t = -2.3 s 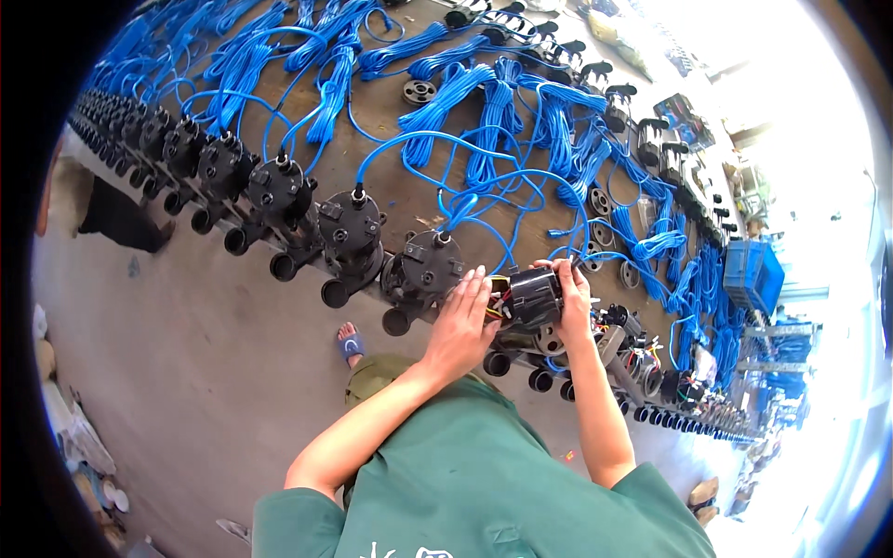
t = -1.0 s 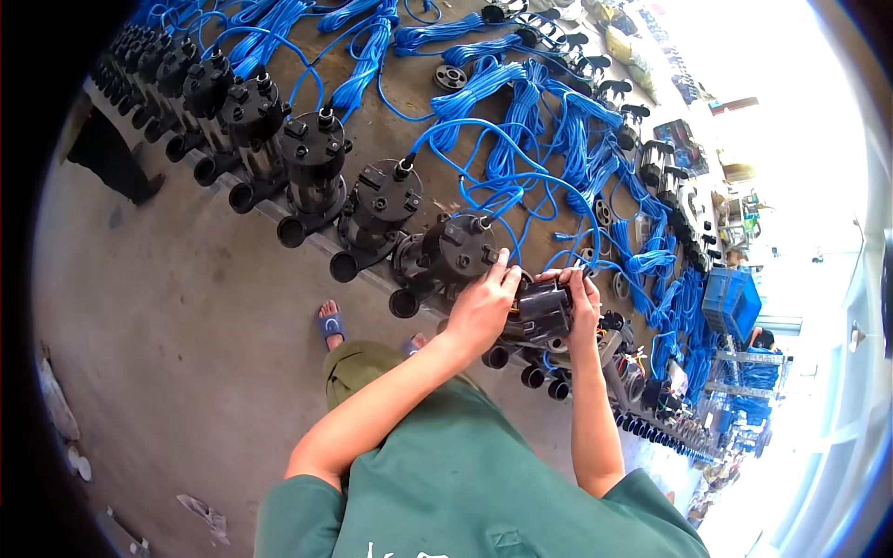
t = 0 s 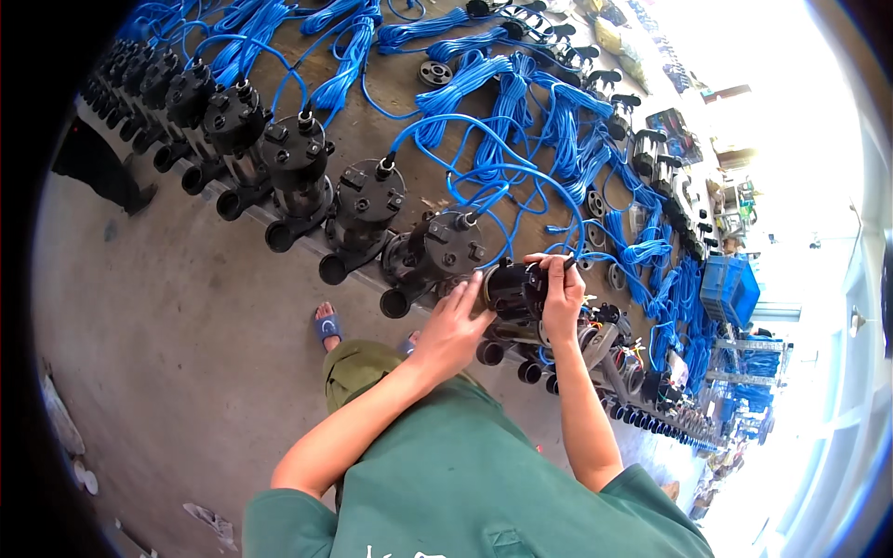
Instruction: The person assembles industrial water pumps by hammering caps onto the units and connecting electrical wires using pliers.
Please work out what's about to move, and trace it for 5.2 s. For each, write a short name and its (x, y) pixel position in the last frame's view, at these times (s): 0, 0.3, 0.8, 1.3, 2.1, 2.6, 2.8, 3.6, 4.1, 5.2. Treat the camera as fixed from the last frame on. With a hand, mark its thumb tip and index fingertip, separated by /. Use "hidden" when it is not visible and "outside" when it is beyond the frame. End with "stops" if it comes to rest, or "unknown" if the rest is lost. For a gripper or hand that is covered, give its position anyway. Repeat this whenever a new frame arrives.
black pump cap with blue cable: (518, 292) (507, 293) (488, 287) (488, 298) (495, 294) (505, 290) (511, 297) (497, 296) (483, 297) (428, 311)
steel-headed hammer: (604, 349) (604, 349) (604, 349) (592, 356) (562, 325) (538, 294) (656, 331) (603, 305) (602, 377) (526, 354)
left hand: (478, 324)/(492, 304) (481, 317)/(474, 288) (505, 290)/(504, 260) (506, 294)/(505, 265) (513, 300)/(511, 266) (518, 328)/(518, 264) (520, 326)/(518, 264) (509, 328)/(509, 264) (473, 348)/(463, 285) (435, 344)/(437, 330)
right hand: (558, 256)/(542, 267) (532, 261)/(521, 262) (620, 350)/(621, 334) (602, 382)/(613, 376) (549, 358)/(550, 360) (537, 340)/(538, 348) (604, 359)/(600, 364) (586, 353)/(571, 366) (566, 386)/(561, 399) (529, 386)/(519, 401)

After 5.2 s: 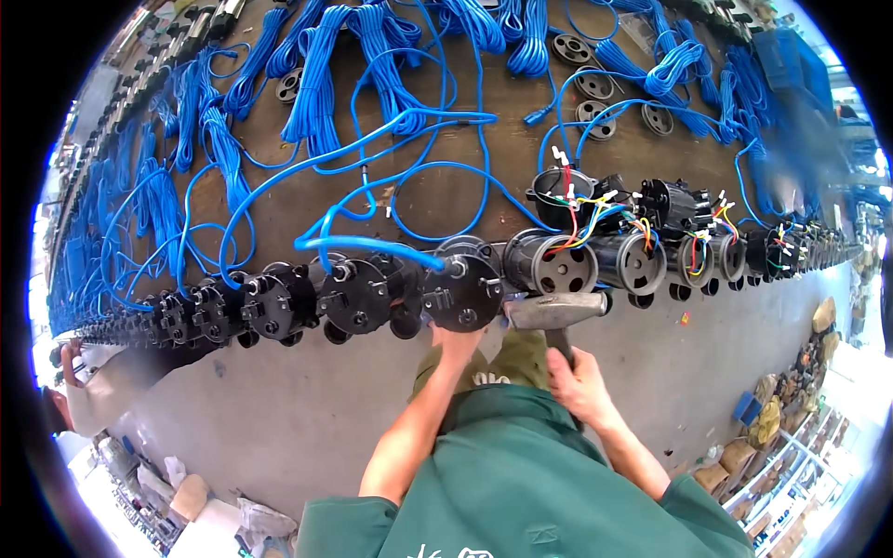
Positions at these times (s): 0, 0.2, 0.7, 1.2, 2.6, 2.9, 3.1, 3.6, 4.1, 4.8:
steel-headed hammer: (557, 315) (631, 306) (554, 319) (591, 313) (602, 324) (578, 330) (585, 323) (625, 329) (645, 303) (653, 346)
left hand: (488, 318)/(481, 304) (489, 313)/(483, 304) (487, 315)/(479, 304) (496, 327)/(484, 312) (489, 329)/(478, 304) (494, 329)/(481, 297) (486, 338)/(470, 309) (513, 326)/(424, 256) (481, 310)/(459, 280) (494, 315)/(476, 295)
right hand: (570, 356)/(572, 371) (602, 346)/(591, 373) (553, 355)/(557, 376) (584, 347)/(583, 372) (581, 360)/(588, 381) (564, 368)/(575, 383) (575, 363)/(583, 378) (590, 362)/(593, 372) (606, 349)/(607, 367) (593, 376)/(596, 355)

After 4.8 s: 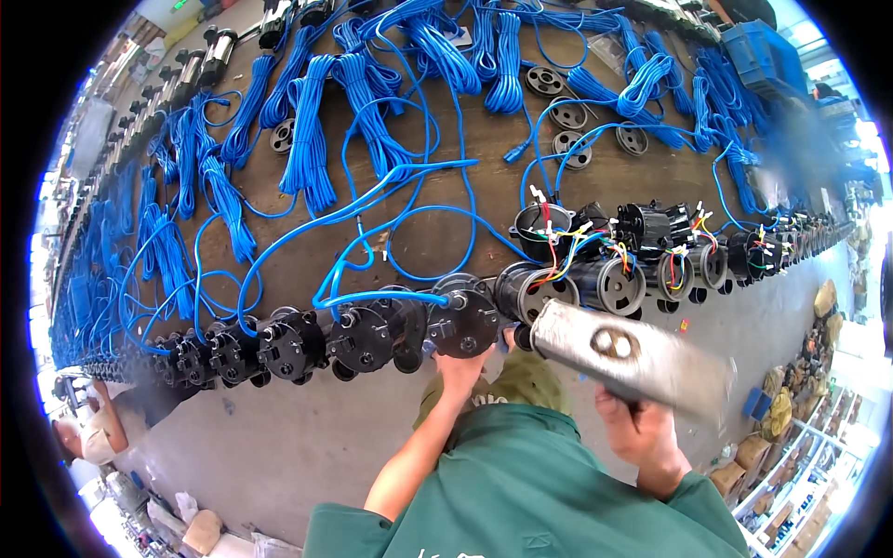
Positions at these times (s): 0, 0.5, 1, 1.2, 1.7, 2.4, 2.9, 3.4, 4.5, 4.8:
steel-headed hammer: (628, 361) (496, 356) (684, 287) (688, 278) (697, 270) stops
black pump cap with blue cable and colored wires: (541, 232) (541, 232) (541, 232) (541, 232) (541, 232) (519, 218) (548, 222) (576, 226) (576, 258) (582, 273)
left hand: (490, 341)/(472, 323) (505, 351)/(422, 311) (521, 348)/(501, 338) (661, 463)/(642, 418) unknown
right hand: (578, 392)/(579, 373) (501, 384)/(508, 360) (687, 316)/(704, 313) (697, 300)/(714, 286) (685, 254)/(692, 234) (517, 211)/(525, 207) (586, 216)/(582, 193) (574, 186)/(564, 199) (580, 194)/(567, 213) (587, 193)/(571, 212)

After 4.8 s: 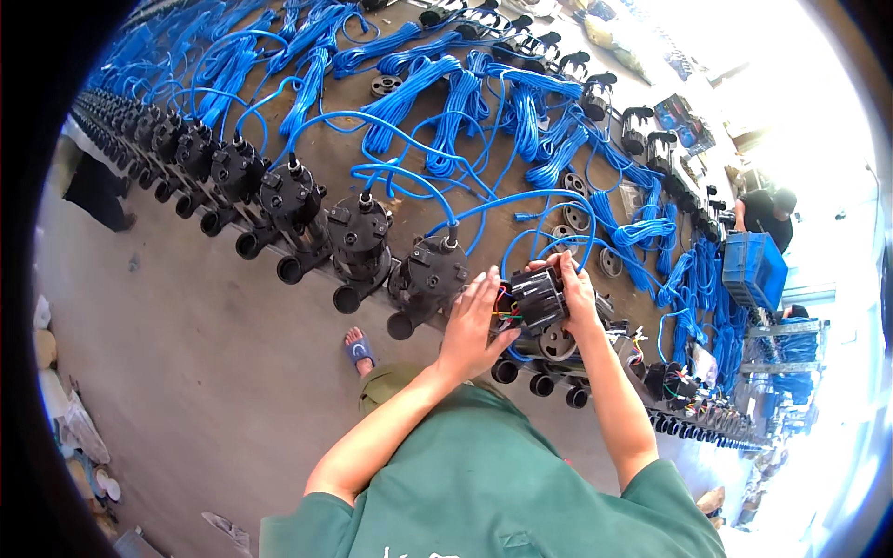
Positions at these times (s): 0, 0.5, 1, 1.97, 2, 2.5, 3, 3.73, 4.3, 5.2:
black pump cap with blue cable and colored wires: (537, 299) (527, 295) (545, 300) (564, 264) (566, 260) (573, 250) (556, 243) (496, 241) (522, 270) (547, 259)
left hand: (509, 324)/(499, 277) (497, 326)/(487, 284) (493, 331)/(494, 317) (505, 314)/(507, 307) (504, 308)/(506, 301) (524, 238)/(518, 230) (527, 234)/(510, 245) (514, 234)/(491, 241) (507, 273)/(505, 267) (524, 277)/(527, 272)
right hand: (568, 250)/(548, 260) (564, 247)/(544, 260) (569, 252)/(550, 266) (563, 246)/(553, 240) (565, 244)/(556, 237) (561, 226)/(551, 219) (569, 197)/(540, 213) (508, 206)/(515, 200) (518, 236)/(527, 243) (530, 275)/(524, 272)

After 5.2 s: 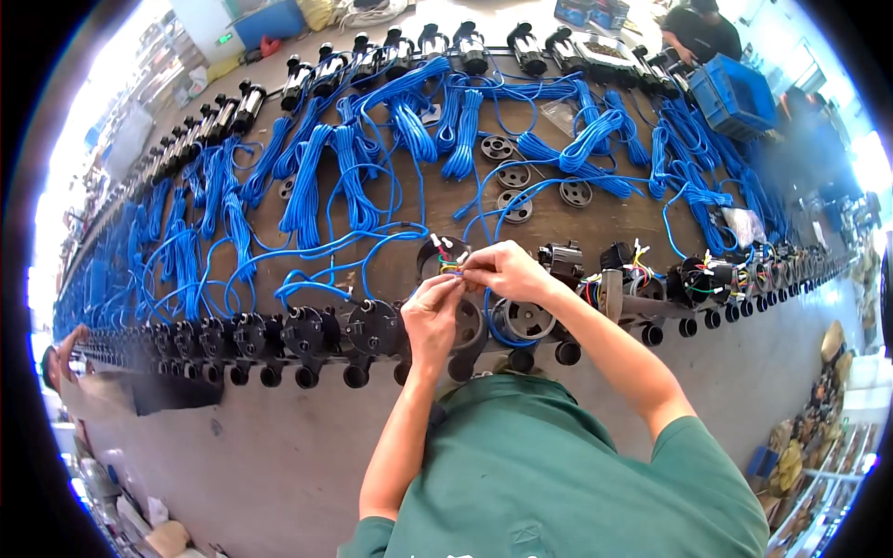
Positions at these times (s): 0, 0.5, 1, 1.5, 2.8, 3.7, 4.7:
left hand: (460, 283)/(461, 277) (481, 283)/(476, 268) (477, 278)/(475, 275) (470, 281)/(470, 277) (448, 256)/(453, 254) (482, 266)/(480, 260) (483, 277)/(479, 271)
right hand: (467, 276)/(463, 276) (486, 278)/(481, 270) (485, 281)/(482, 272) (488, 281)/(490, 275) (461, 259)/(452, 247) (486, 260)/(485, 252) (491, 266)/(496, 261)

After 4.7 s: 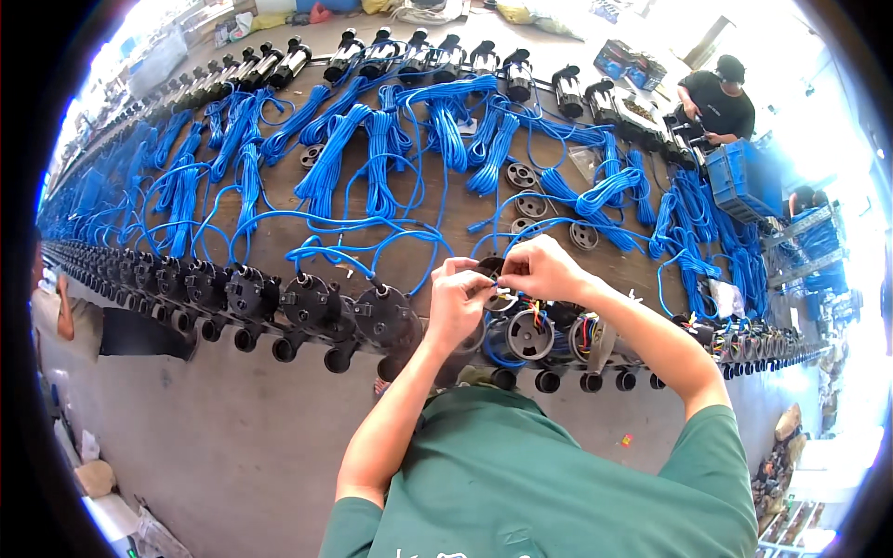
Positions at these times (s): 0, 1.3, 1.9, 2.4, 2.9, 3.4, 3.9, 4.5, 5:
left hand: (492, 292)/(490, 285) (497, 294)/(496, 289) (494, 297)/(496, 290) (481, 288)/(483, 284) (498, 289)/(493, 283) (582, 214)/(576, 213) (518, 247)/(513, 243) (482, 281)/(470, 280) (484, 280)/(473, 278)
right hand: (504, 283)/(509, 280) (516, 297)/(512, 285) (523, 300)/(520, 292) (494, 281)/(499, 291) (723, 295)/(724, 296) (717, 308)/(718, 308) (728, 261)/(728, 264) (497, 260)/(492, 252) (493, 267)/(497, 261)

